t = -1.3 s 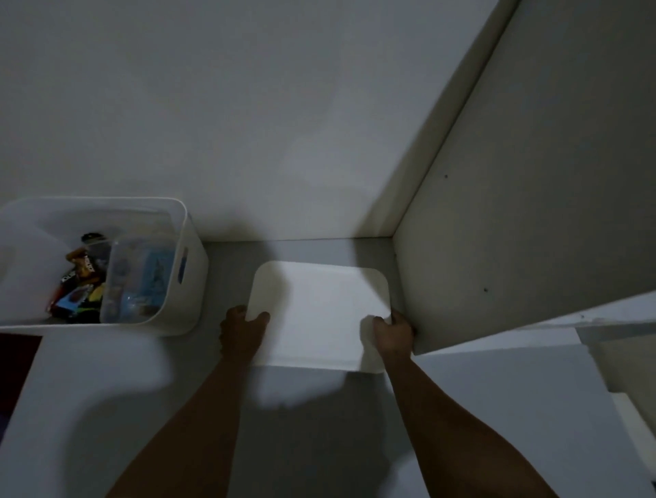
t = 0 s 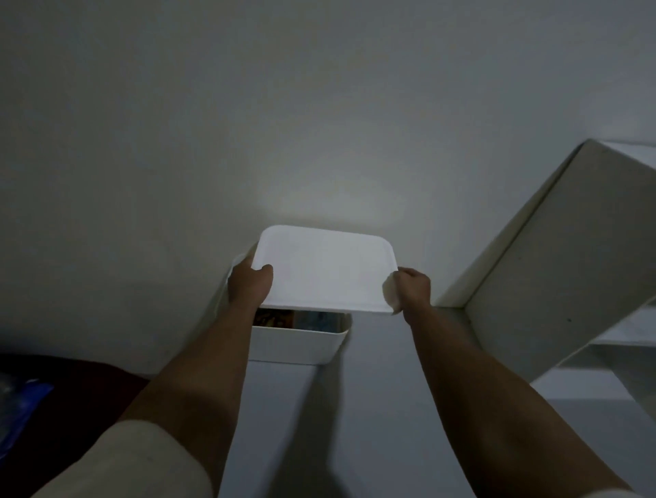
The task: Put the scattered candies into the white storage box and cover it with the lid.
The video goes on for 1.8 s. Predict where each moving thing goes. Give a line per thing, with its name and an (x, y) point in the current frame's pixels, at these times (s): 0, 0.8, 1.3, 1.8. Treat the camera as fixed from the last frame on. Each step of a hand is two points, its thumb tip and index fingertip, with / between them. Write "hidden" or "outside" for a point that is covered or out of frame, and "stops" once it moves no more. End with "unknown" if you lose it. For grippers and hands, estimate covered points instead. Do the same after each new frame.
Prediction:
white rectangular lid: (325, 270) (285, 286) (287, 296) (286, 292)
left hand: (265, 268)/(263, 261) (221, 289)/(232, 279) (218, 298)/(227, 287) (228, 291)/(227, 278)
right hand: (400, 279)/(395, 272) (351, 300)/(348, 291) (348, 303)/(348, 294) (347, 292)/(349, 292)

